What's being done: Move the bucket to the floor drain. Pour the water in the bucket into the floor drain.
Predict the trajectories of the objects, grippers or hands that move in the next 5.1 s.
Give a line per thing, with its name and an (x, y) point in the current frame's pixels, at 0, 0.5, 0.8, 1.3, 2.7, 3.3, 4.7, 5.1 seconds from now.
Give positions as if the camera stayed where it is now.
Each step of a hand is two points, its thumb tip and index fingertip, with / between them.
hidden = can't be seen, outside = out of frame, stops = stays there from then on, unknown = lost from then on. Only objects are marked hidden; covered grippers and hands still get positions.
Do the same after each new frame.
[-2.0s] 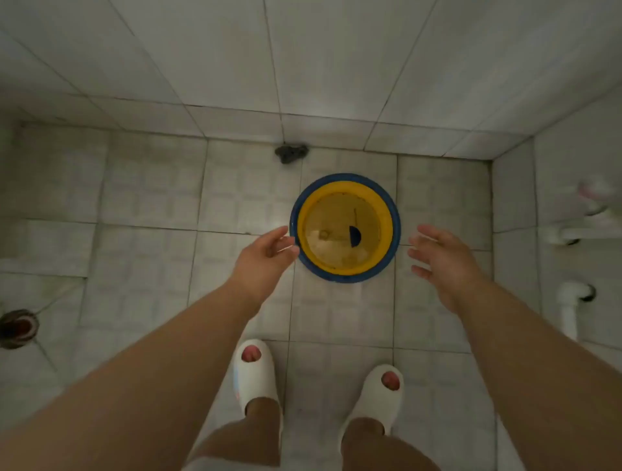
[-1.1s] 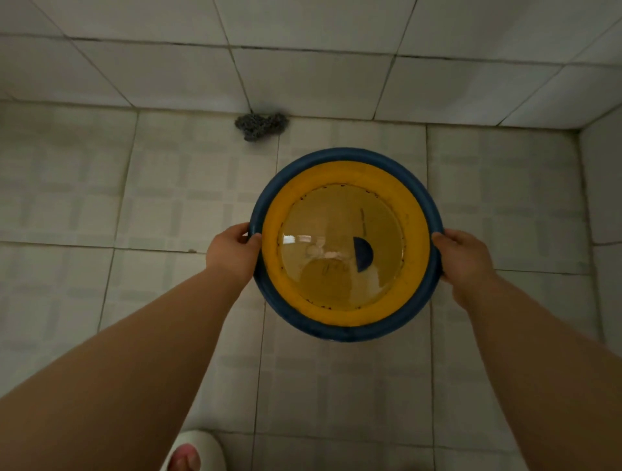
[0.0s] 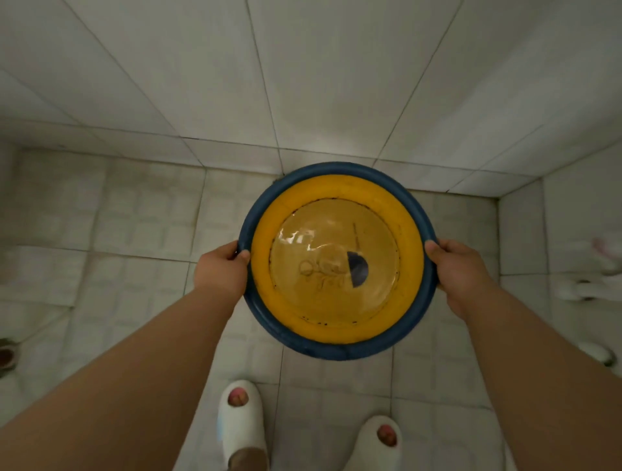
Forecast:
yellow plastic basin with blue rim: (338, 261) (273, 213) (7, 133) hidden hidden outside outside outside
left hand: (243, 249)/(242, 240) (39, 206)/(74, 195) outside unknown
right hand: (426, 239)/(416, 242) (471, 126)/(452, 139) outside unknown

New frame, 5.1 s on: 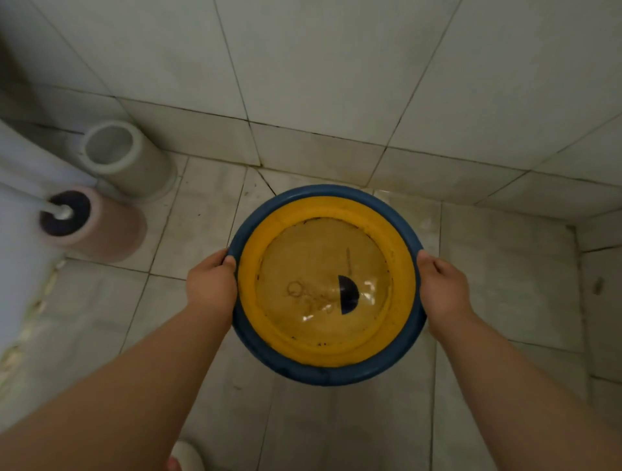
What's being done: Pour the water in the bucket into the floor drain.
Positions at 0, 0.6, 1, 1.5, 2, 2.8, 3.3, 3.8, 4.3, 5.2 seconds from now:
yellow plastic basin with blue rim: (327, 285) (337, 291) (344, 294) (342, 292) (340, 290) stops
left hand: (230, 260)/(232, 250) (245, 256)/(249, 260) (252, 251)/(257, 256) (250, 253)/(257, 261) (246, 255)/(253, 263) (245, 263)/(249, 273) stops
right hand: (421, 249)/(405, 271) (416, 249)/(406, 265) (420, 251)/(412, 264) (417, 247)/(411, 262) (411, 246)/(407, 256) (405, 247)/(401, 253) stops

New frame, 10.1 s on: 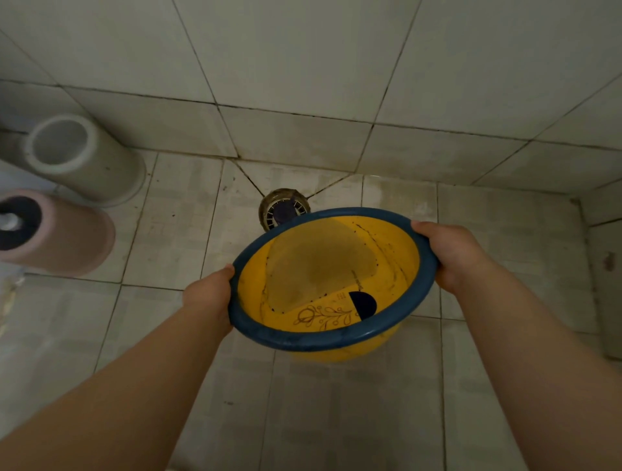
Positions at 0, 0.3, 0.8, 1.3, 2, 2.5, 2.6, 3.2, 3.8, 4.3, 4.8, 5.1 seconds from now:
right hand: (408, 222)/(400, 227) (407, 222)/(401, 227) (403, 218)/(397, 222) (401, 216)/(396, 222) (404, 217)/(397, 221) (405, 214)/(399, 218) (405, 213)/(399, 219) (405, 211)/(399, 218) (406, 209)/(401, 216) (408, 208)/(401, 214) (410, 206)/(404, 212) (411, 206)/(407, 212)

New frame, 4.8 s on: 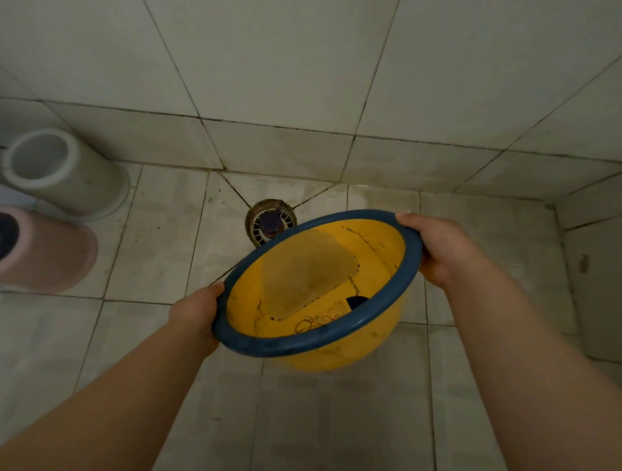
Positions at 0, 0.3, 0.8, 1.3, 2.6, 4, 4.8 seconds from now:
yellow plastic basin with blue rim: (320, 289) (319, 289) (319, 286) (320, 283) (328, 277) (324, 275) (323, 273)
right hand: (391, 215)/(386, 221) (392, 215)/(388, 221) (390, 209)/(384, 215) (387, 206)/(384, 211) (387, 194)/(383, 200) (384, 188)/(381, 194) (384, 182)/(380, 188)

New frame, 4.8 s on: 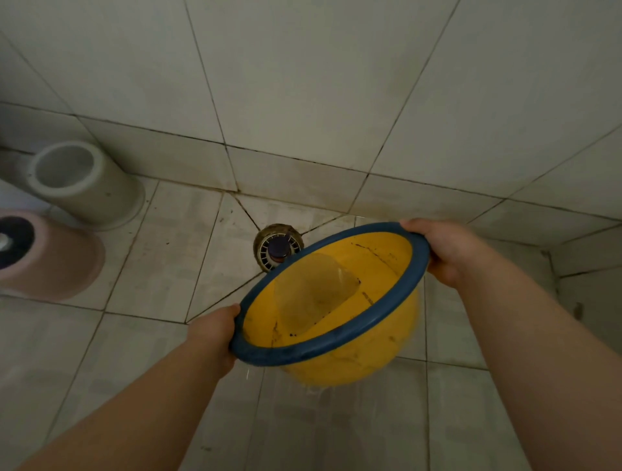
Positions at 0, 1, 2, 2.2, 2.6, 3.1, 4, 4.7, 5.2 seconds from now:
yellow plastic basin with blue rim: (331, 303) (332, 300) (325, 298) (324, 297) (324, 297) (325, 295) (336, 290) (339, 286) (339, 284)
left hand: (237, 306)/(243, 314) (240, 307)/(247, 317) (237, 309)/(245, 318) (238, 308)/(245, 318) (236, 309)/(244, 318) (237, 309)/(244, 321) (247, 308)/(256, 319) (254, 308)/(264, 319) (257, 311)/(266, 320)
right hand: (397, 221)/(392, 226) (395, 216)/(393, 223) (386, 211)/(389, 218) (387, 209)/(390, 217) (383, 209)/(388, 217) (387, 206)/(392, 213) (395, 197)/(403, 205) (395, 190)/(404, 197) (389, 183)/(399, 191)

